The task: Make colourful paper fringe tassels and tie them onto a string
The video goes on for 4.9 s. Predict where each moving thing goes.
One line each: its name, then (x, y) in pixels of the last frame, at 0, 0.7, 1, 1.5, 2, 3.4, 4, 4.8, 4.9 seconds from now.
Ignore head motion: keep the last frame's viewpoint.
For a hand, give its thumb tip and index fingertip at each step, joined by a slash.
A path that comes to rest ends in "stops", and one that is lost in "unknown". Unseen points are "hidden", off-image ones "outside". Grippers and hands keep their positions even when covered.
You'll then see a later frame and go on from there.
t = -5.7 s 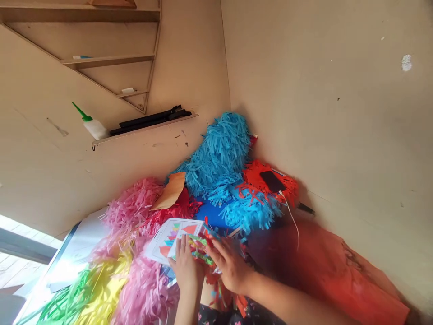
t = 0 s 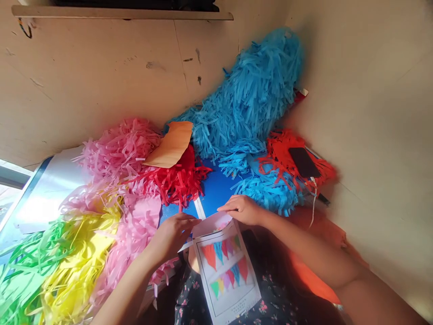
clear packet of colourful tassels with white printed card: (225, 269) (228, 270) (234, 281) (238, 297) (239, 296) (239, 303) (240, 299) (245, 312) (245, 302)
left hand: (193, 224)/(203, 224) (215, 226)/(211, 241) (219, 242)/(218, 249) (204, 285)/(204, 270) (202, 279)/(202, 272) (199, 287)/(208, 276) (202, 286)/(212, 268) (209, 307)/(217, 295) (213, 296)/(214, 287)
right hand: (228, 210)/(217, 211) (234, 220)/(223, 225) (235, 234)/(232, 240) (251, 241)/(244, 236) (272, 277)/(269, 249) (256, 265)/(252, 249) (250, 249)/(250, 242) (263, 271)/(256, 269) (260, 271)/(250, 259)

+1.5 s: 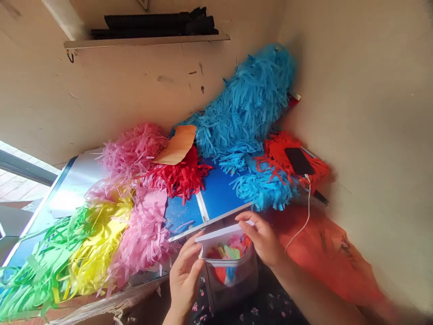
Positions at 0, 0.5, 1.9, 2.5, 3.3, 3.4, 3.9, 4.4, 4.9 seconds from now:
clear packet of colourful tassels with white printed card: (229, 266) (230, 266) (229, 270) (231, 268) (233, 274) (234, 268) (228, 280) (213, 288) (215, 288)
left hand: (201, 258)/(202, 247) (199, 251)/(200, 250) (197, 258)/(204, 249) (200, 257)/(208, 243) (204, 270)/(211, 262) (208, 264)/(209, 258) (214, 265)/(212, 256) (217, 276)/(214, 255) (203, 280)/(212, 260)
right hand: (241, 221)/(237, 219) (257, 248)/(257, 228) (245, 242)/(242, 229) (241, 230)/(241, 225) (248, 241)/(244, 243) (246, 242)/(240, 236) (232, 259)/(223, 255) (214, 271)/(208, 269) (218, 269)/(207, 263)

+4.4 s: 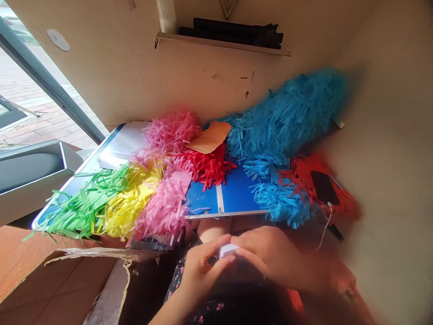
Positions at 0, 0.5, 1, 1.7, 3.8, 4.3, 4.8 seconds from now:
clear packet of colourful tassels with white printed card: (230, 264) (233, 264) (233, 269) (239, 269) (233, 253) (236, 260) (244, 266)
left hand: (232, 257)/(233, 238) (223, 253)/(232, 241) (227, 261)/(229, 244) (229, 263)/(237, 259) unknown
right hand: (236, 249)/(229, 246) (238, 249)/(227, 242) (236, 256)/(229, 251) (234, 249)/(227, 249) (242, 266)/(252, 232) (250, 256)/(252, 235) (253, 261)/(249, 242)

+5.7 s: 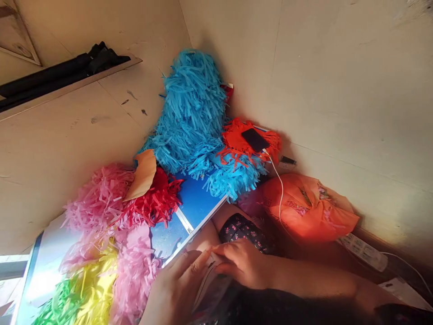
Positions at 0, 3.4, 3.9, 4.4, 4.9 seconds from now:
clear packet of colourful tassels with white printed card: (214, 287) (215, 272) (211, 277) (204, 276) (217, 261)
left hand: (206, 273)/(214, 251) (199, 305)/(214, 289) (201, 282)/(202, 277) (192, 283)/(192, 275) (197, 272)/(204, 259)
right hand: (216, 274)/(207, 251) (223, 273)/(212, 263) (217, 268)/(211, 263) (213, 259)/(207, 253) (220, 259)/(215, 240)

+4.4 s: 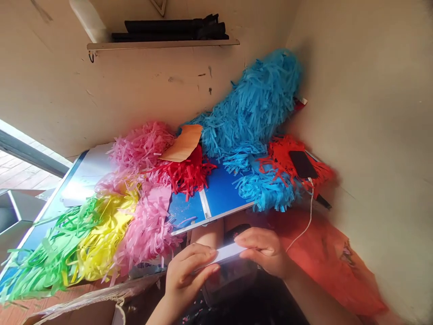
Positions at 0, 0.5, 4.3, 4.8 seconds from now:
clear packet of colourful tassels with white printed card: (228, 266) (246, 260) hidden hidden
tan sticker backing sheet: hidden hidden (223, 274) (215, 308)
left hand: (215, 265)/(217, 258) (225, 259)/(236, 250) unknown
right hand: (240, 255)/(237, 247) (248, 259)/(243, 237) (246, 289)/(239, 292) (237, 295)/(251, 302)

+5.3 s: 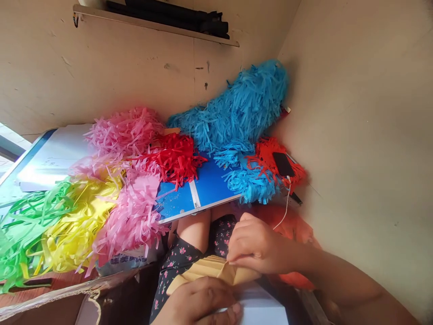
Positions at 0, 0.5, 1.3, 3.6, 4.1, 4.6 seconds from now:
clear packet of colourful tassels with white printed card: (258, 307) (257, 294) (236, 253) (244, 250) (248, 254) (243, 247)
tan sticker backing sheet: (211, 273) (211, 266) (224, 232) hidden hidden hidden
small strip of clear tape: hidden hidden (247, 197) (255, 206) (262, 207) (274, 258)
left hand: (233, 319)/(242, 307) (234, 313)/(246, 293) (220, 260)/(226, 253) unknown
right hand: (228, 263)/(231, 264) (240, 257)/(242, 256) (241, 260)/(244, 199) (240, 266)/(255, 212) (253, 255)/(259, 212) (293, 272)/(281, 256)

